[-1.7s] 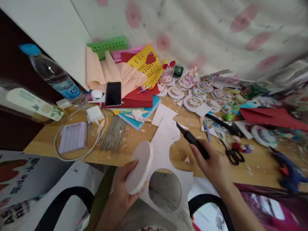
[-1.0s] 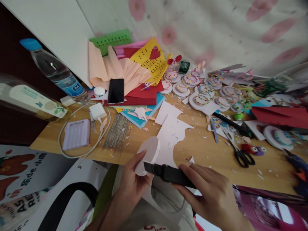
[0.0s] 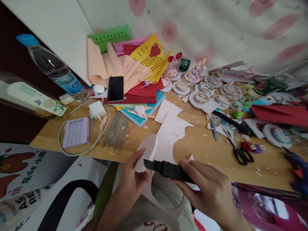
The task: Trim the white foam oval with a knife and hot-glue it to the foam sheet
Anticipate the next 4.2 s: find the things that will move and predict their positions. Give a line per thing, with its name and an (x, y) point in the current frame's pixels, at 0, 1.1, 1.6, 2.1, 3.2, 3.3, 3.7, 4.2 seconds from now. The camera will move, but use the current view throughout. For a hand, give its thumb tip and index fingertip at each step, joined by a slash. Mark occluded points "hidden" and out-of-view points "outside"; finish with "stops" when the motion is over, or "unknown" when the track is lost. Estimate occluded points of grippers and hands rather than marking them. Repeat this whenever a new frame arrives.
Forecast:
white foam oval: hidden (145, 154) (146, 162) (160, 148) (163, 148) (162, 148) (163, 148) (161, 151)
black utility knife: (172, 171) (176, 170) (198, 140) (181, 148) (186, 165) (184, 168) (186, 165) (183, 168)
right hand: (176, 178)/(179, 166) (177, 178)/(180, 166) (193, 142)/(193, 147) (171, 151)/(173, 151) (188, 173)/(190, 164) (187, 177)/(189, 166) (187, 166)/(193, 158) (183, 175)/(187, 164)

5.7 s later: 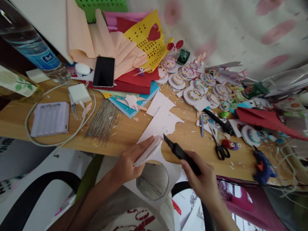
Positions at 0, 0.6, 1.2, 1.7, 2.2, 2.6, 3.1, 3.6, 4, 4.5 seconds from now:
white foam oval: (149, 151) (148, 151) (149, 153) (150, 153) (150, 154) (150, 156) (149, 155) (149, 155) (149, 153) (133, 139)
black utility knife: (182, 155) (177, 159) (184, 166) (185, 165) (185, 166) (190, 153) (183, 159) (181, 169) (180, 163) (196, 145)
left hand: (144, 155)/(155, 141) (144, 156)/(154, 140) (144, 158)/(156, 142) (144, 158)/(155, 142) (143, 158)/(156, 143) (143, 159)/(156, 144) (143, 159)/(155, 144) (144, 159)/(155, 143) (145, 156)/(156, 142) (132, 139)/(133, 133)
right hand: (180, 160)/(181, 154) (177, 162)/(179, 154) (184, 171)/(183, 162) (184, 170)/(184, 161) (184, 171)/(182, 164) (188, 157)/(187, 154) (182, 163)/(181, 157) (181, 175)/(179, 167) (181, 168)/(180, 161) (200, 150)/(188, 156)

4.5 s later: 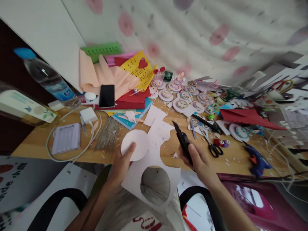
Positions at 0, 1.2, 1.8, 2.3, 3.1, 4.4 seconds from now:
white foam oval: (135, 145) (155, 184) (150, 197) (148, 176) (162, 135) (163, 139)
black utility knife: (183, 142) (230, 175) (196, 162) (182, 146) (189, 136) (198, 138)
right hand: (185, 145)/(180, 153) (202, 194)/(196, 173) (192, 174)/(171, 172) (181, 155)/(164, 151) (175, 137)/(175, 131) (179, 142)/(181, 142)

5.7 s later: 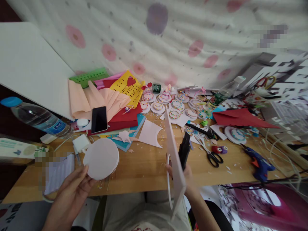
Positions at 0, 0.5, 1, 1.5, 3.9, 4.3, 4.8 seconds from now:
white foam oval: hidden (95, 159) (120, 151) (149, 143) (157, 142) (147, 173) (147, 172)
black utility knife: (184, 153) (172, 157) (183, 152) (196, 151) (191, 162) stops
white foam sheet with oval cutout: (175, 160) (151, 150) (161, 159) stops
blue hot glue gun: (258, 163) (258, 163) (258, 163) (258, 163) hidden (211, 141) (177, 139)
right hand: (166, 164)/(174, 165) (164, 165)/(169, 164) (181, 157)/(183, 153) (194, 161)/(196, 147) unknown

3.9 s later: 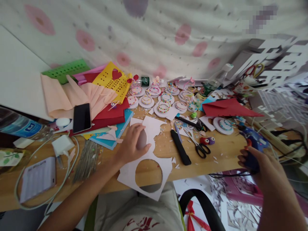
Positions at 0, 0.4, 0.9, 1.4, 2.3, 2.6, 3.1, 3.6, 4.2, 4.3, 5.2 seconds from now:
white foam oval: (141, 139) (133, 171) (134, 170) stops
blue hot glue gun: hidden (193, 136) (157, 134) stops
left hand: (148, 145)/(147, 129) (137, 176)/(142, 157) (139, 174)/(141, 157) stops

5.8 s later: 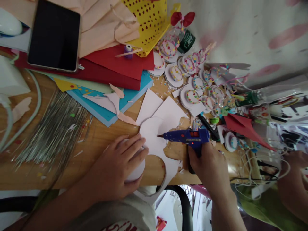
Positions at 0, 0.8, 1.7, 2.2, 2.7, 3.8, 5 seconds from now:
white foam oval: (133, 164) (133, 164) (133, 165) (132, 167) (132, 168) (168, 140) (166, 135)
blue hot glue gun: (190, 137) (187, 135) (193, 138) (191, 136) (201, 144) (250, 172) hidden
left hand: (140, 173)/(149, 151) (141, 173)/(149, 151) (141, 173)/(149, 150) (139, 172)/(151, 152) (136, 169)/(147, 146) (167, 146)/(184, 125) (167, 147)/(177, 123)
right hand: (190, 144)/(191, 141) (190, 143)/(191, 137) (193, 144)/(194, 142) (185, 142)/(193, 147) (201, 156)/(200, 153) (244, 176)/(241, 180) unknown

